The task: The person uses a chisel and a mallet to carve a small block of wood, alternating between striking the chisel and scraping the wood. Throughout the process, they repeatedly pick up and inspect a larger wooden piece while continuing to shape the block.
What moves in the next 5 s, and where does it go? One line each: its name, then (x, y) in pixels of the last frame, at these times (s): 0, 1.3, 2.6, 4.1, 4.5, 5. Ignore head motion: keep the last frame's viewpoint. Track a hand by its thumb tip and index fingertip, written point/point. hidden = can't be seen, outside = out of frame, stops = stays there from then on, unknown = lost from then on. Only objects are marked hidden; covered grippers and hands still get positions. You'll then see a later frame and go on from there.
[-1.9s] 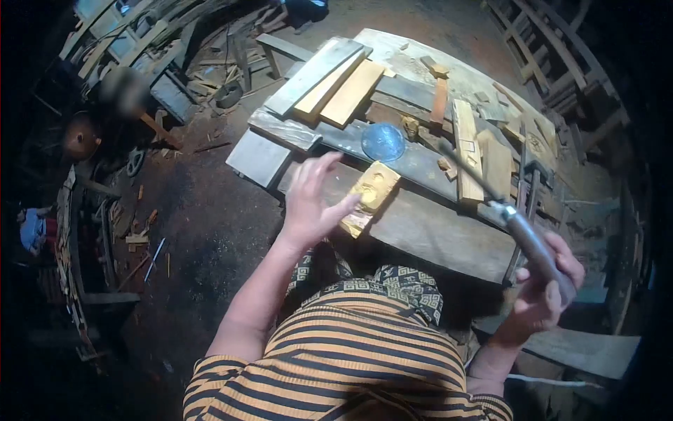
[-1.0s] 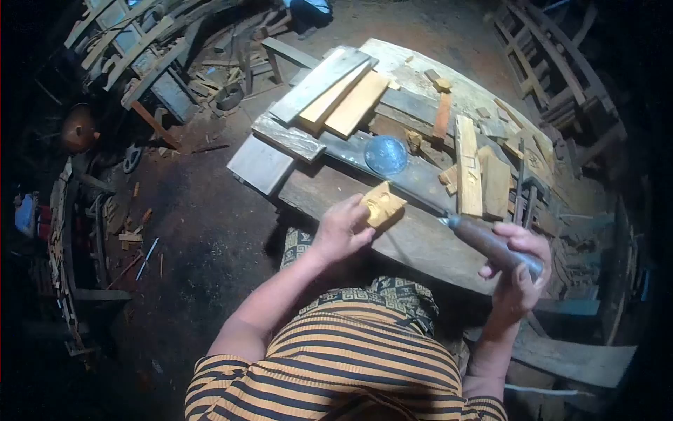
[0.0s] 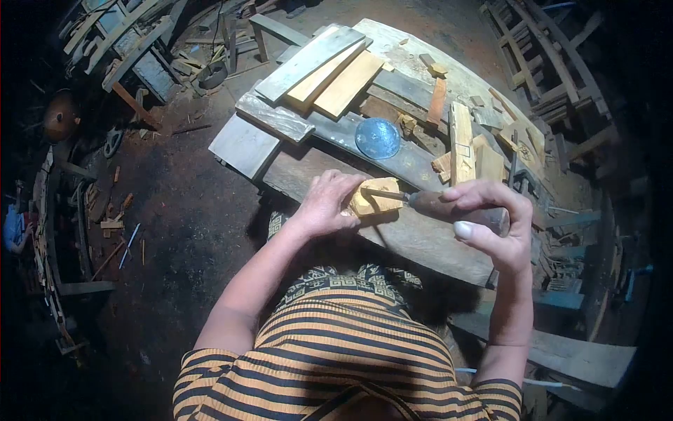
wooden-handled chisel: (426, 202) (456, 193) (455, 207) (390, 272) (409, 273) (437, 234)
small yellow carved wood block: (370, 199) (352, 192) stops
long wooden stick mallet: (462, 145) (487, 151) (521, 233) (499, 225) (516, 235) (571, 305)
left hand: (356, 223)/(361, 177) (446, 217)/(467, 198) (447, 227)/(461, 208) (396, 277)/(399, 258) (409, 284)/(418, 271) (434, 248)/(440, 229)
right hand: (464, 227)/(463, 203) (481, 192)/(497, 165) (486, 309)/(529, 262) (465, 295)/(500, 250) (478, 296)/(513, 258) (517, 330)/(549, 295)

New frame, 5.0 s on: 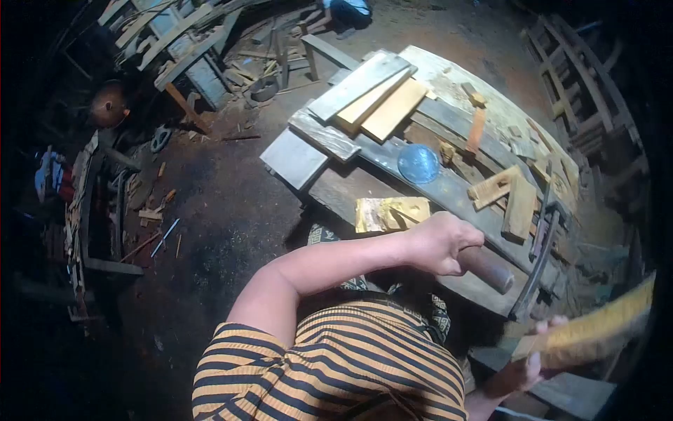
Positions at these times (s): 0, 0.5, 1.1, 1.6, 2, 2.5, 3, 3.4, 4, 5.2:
wooden-handled chisel: (463, 255) (472, 238) (470, 243) (470, 238) (467, 236) (356, 135) (345, 160) (313, 185) (340, 179) (473, 218)
long wooden stick mallet: (584, 333) (575, 334) (557, 275) (588, 323) (580, 314) (536, 266) (530, 267) (522, 265) (531, 257) (571, 308)
left hand: (459, 268)/(466, 250) (465, 253)/(478, 237) (467, 253)/(473, 239) (464, 251)/(469, 235) (462, 247)/(470, 232) (389, 144)/(381, 138) (373, 158)/(366, 157) (324, 174)/(321, 166) (379, 196)/(374, 181) (468, 228)/(476, 210)
right hand: (529, 355)/(564, 323) (493, 353)/(544, 322) (497, 342)/(543, 308) (533, 349)/(547, 311) (521, 342)/(534, 305) (483, 328)/(529, 292) (478, 330)/(524, 294) (475, 326)/(519, 286) (478, 326)/(522, 286) (487, 336)/(526, 307)

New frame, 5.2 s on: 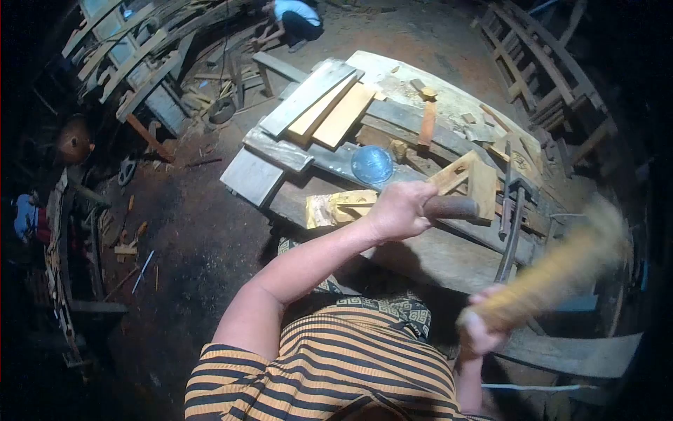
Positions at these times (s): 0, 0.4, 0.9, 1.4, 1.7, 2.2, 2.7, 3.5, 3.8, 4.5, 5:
wooden-handled chisel: (429, 207) (428, 209) (424, 204) (419, 206) (416, 204) (413, 202) (390, 176) (315, 170) (399, 280) (393, 270) (433, 223)
long wooden stick mallet: (547, 276) (563, 287) (468, 223) (487, 226) (461, 223) (520, 217) (534, 208) (447, 166) (446, 171) stops
left hand: (426, 218)/(431, 199) (426, 218)/(427, 202) (422, 215)/(423, 199) (418, 215)/(418, 199) (413, 213)/(413, 197) (412, 213)/(413, 195) (397, 189)/(400, 175) (336, 184)/(328, 168) (397, 282)/(400, 266) (385, 276)/(386, 262) (346, 227)/(334, 197)
right hand: (465, 318)/(500, 284) (491, 314)/(520, 285) (454, 303)/(492, 264) (466, 304)/(509, 256) (439, 299)/(482, 250) (484, 302)/(520, 251) (490, 265)/(526, 228) (444, 204)/(457, 175) unknown

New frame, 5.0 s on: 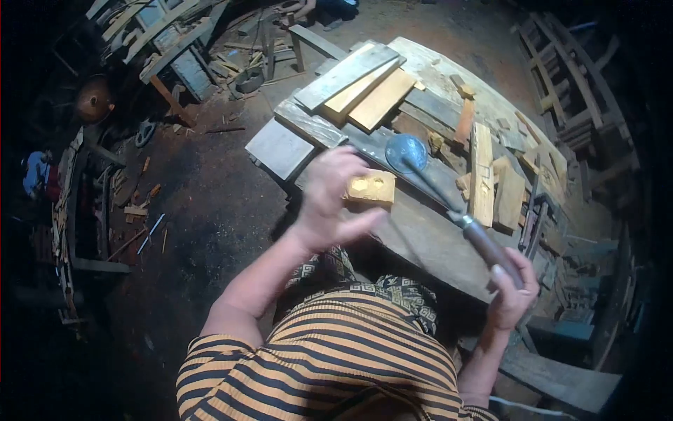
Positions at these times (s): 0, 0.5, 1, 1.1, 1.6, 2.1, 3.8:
wooden-handled chisel: (467, 224) (458, 223) (432, 215) (429, 215) (423, 216) (427, 209) (446, 200)
long wooden stick mallet: (482, 175) (482, 175) (482, 175) (482, 175) (482, 175) (482, 175) (601, 298)
left hand: (381, 216)/(375, 182) (358, 205)/(359, 181) (373, 214)/(361, 176) (372, 214)/(361, 176) (369, 214)/(361, 177) (386, 223)/(372, 170) (453, 213)/(451, 195)
right hand: (494, 270)/(505, 250) (492, 264)/(504, 242) (471, 245)/(479, 225) (467, 244)/(475, 223) (462, 249)/(462, 226) (465, 238)/(466, 215) (506, 309)/(545, 278)

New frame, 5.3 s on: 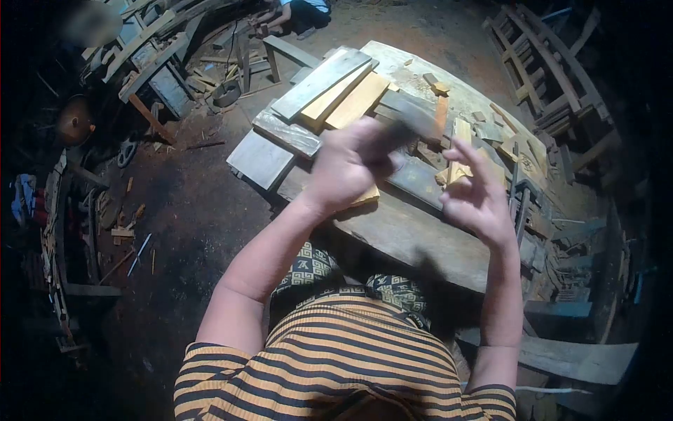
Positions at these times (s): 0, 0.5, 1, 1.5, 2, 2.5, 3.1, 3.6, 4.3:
wooden-handled chisel: (379, 143) (441, 182) (410, 199) (403, 207) (410, 213) (410, 211) (434, 221) (437, 218) (435, 228)
small yellow carved wood block: (360, 196) (360, 196) (345, 192) (352, 193) (358, 195) (361, 198) (356, 205) stops
long wooden stick mallet: (460, 153) (460, 153) (460, 153) (460, 153) (460, 153) (460, 153) (460, 153) (462, 159) (580, 262)
left hand: (394, 165)/(387, 151) (385, 203)/(369, 151) (348, 213)/(331, 180) (356, 217)/(335, 187) (362, 218)/(339, 190) (367, 219)/(341, 193) (434, 233)/(445, 207) (440, 226)/(441, 210) (436, 235)/(438, 219)
right hand: (444, 209)/(458, 142) (490, 205)/(497, 183) (451, 219)/(457, 198) (439, 236)/(445, 213) (441, 243)/(452, 222) (440, 239)/(449, 218) (467, 256)/(462, 203) (450, 191)/(469, 172) (511, 338)/(548, 291)

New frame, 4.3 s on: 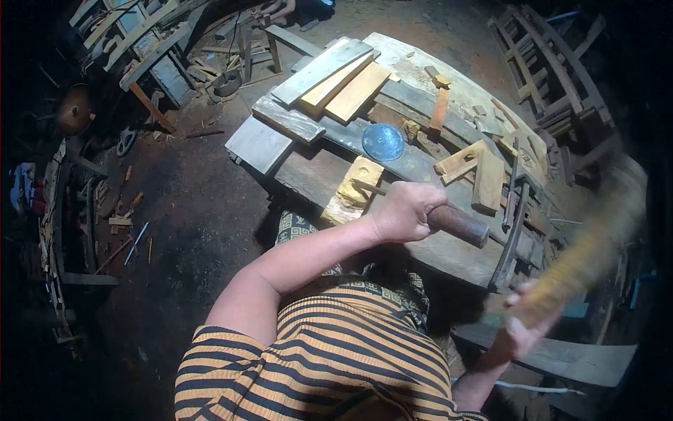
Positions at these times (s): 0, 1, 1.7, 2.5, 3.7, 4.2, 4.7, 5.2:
wooden-handled chisel: (433, 215) (434, 212) (314, 186) (383, 259) (429, 207) (434, 204) stops
long wooden stick mallet: (580, 253) (552, 271) (508, 223) (495, 220) (526, 241) (573, 320) (524, 250) (490, 215)
left hand: (434, 221)/(437, 205) (437, 220)/(438, 204) (350, 183)/(340, 168) (408, 265)/(400, 248) (438, 212)/(435, 196) (443, 211)/(440, 193) (438, 208)/(436, 195) (430, 206)/(437, 191)
right hand: (509, 330)/(547, 283) (465, 314)/(509, 281) (467, 289)/(508, 250) (459, 287)/(494, 247) (459, 322)/(510, 282) (486, 336)/(528, 298) (465, 325)/(504, 281) (462, 305)/(511, 255)

